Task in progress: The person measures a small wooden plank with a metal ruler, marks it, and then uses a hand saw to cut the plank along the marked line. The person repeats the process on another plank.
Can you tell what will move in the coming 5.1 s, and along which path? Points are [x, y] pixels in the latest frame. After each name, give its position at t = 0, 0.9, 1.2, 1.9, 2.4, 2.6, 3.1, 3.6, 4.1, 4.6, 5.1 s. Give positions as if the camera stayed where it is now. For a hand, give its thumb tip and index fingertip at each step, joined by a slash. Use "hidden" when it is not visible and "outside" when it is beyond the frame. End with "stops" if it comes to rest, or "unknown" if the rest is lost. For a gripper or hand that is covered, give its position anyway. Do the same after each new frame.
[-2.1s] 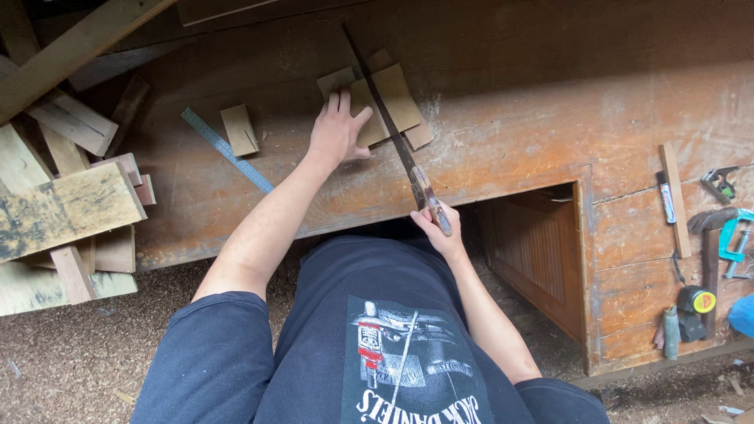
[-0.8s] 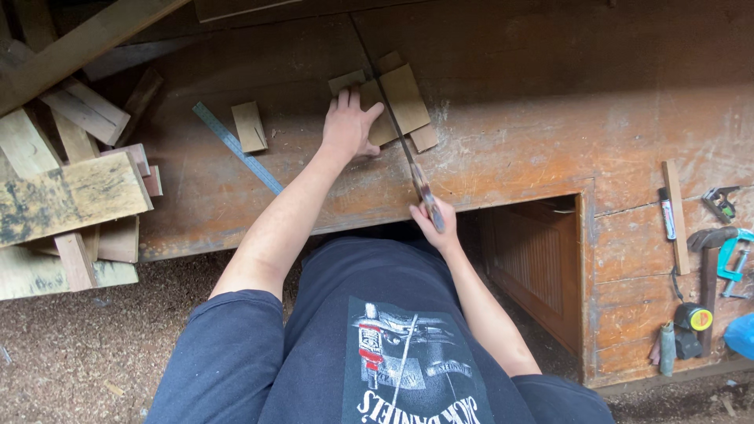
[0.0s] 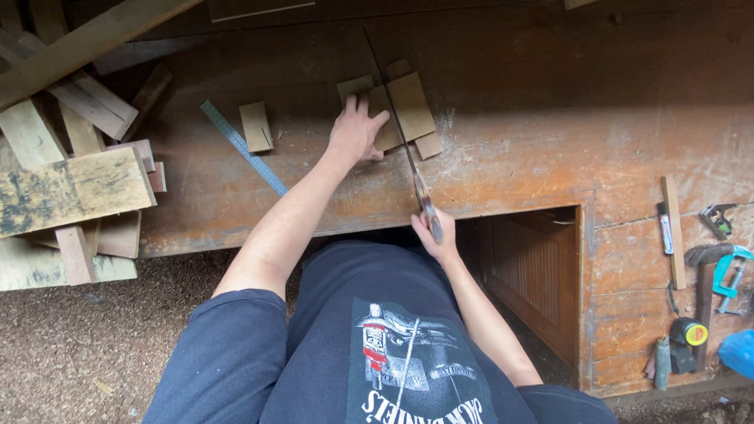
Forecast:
hand saw: [404, 144] [409, 145] [401, 124] [401, 132] [398, 122] [408, 147] [426, 152] [429, 171] [431, 185] [438, 191] [468, 180]
square wooden plank: [398, 112] [399, 112] [400, 111] [399, 111] [400, 108] [399, 109] [391, 103] [385, 97] stops
left hand: [379, 157]/[385, 113] [380, 158]/[386, 109] [380, 157]/[387, 109] [381, 158]/[387, 109] [381, 156]/[387, 107] [379, 155]/[386, 106] [376, 148]/[375, 83] [360, 113]/[366, 81] [372, 107]/[364, 101] [372, 107]/[366, 105] [375, 107]/[370, 104]
right hand: [413, 216]/[426, 225] [421, 221]/[435, 231] [411, 202]/[425, 210] [417, 208]/[429, 216] [411, 200]/[422, 208] [420, 220]/[433, 229] [442, 232]/[457, 243] [448, 251]/[464, 263] [453, 263]/[471, 280] [459, 267]/[480, 285] [491, 281]/[512, 302]

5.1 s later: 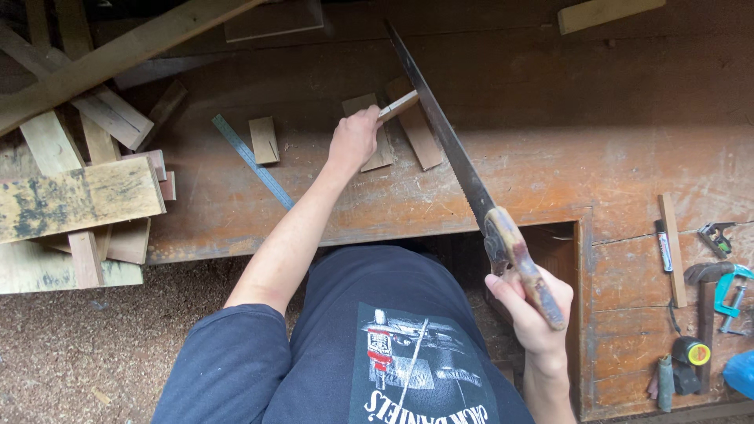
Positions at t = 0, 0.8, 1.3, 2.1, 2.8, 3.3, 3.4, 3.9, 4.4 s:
hand saw: [468, 183] [408, 132] [406, 133] [420, 161] [433, 148] [478, 112] [465, 111] [422, 100] [412, 82]
square wooden plank: [392, 110] [398, 129] [399, 128] [395, 103] [397, 102] [360, 113] [359, 122] [366, 145] [340, 158]
left hand: [379, 121]/[374, 118] [382, 148]/[386, 129] [384, 148]/[386, 129] [373, 113]/[371, 111] [378, 117]/[375, 114] [345, 126]/[345, 114] [344, 135]/[342, 120] [345, 144]/[349, 140] [330, 172]/[318, 154]
right hand: [491, 280]/[512, 300] [430, 205]/[436, 216] [427, 205]/[437, 219] [438, 232]/[449, 246] [452, 225]/[455, 224] [456, 182]/[472, 180] [452, 177]/[467, 173] [432, 173]/[429, 158] [394, 175]/[397, 151]

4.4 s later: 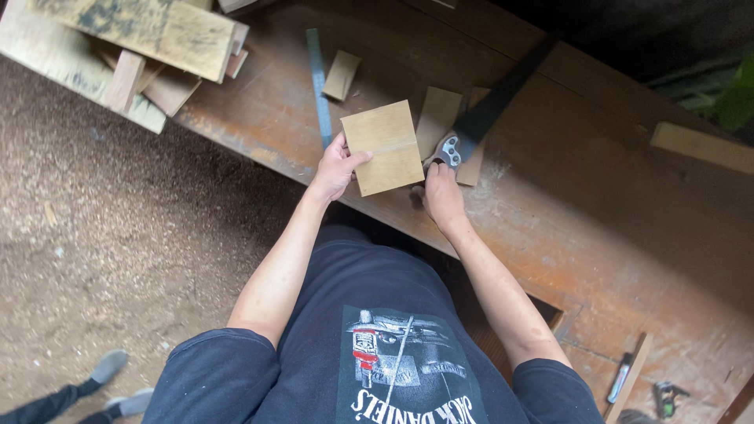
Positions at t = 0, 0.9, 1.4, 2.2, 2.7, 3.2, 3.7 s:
hand saw: [481, 120] [508, 144] [508, 144] [508, 144] [508, 144] [497, 148] [534, 174]
square wooden plank: [383, 148] [370, 170] [356, 171] [400, 160] [406, 171] [391, 162] [404, 159]
left hand: [368, 156]/[365, 133] [351, 164]/[355, 153] [337, 166]/[343, 155] [377, 148]/[389, 144] [386, 154]/[394, 149] [367, 156]/[372, 146] [379, 157]/[383, 144]
right hand: [417, 190]/[432, 171] [391, 159]/[389, 140] [364, 165]/[372, 141] [401, 187]/[389, 173] [446, 175]/[468, 156] [442, 179]/[489, 180] [510, 234]/[558, 210]

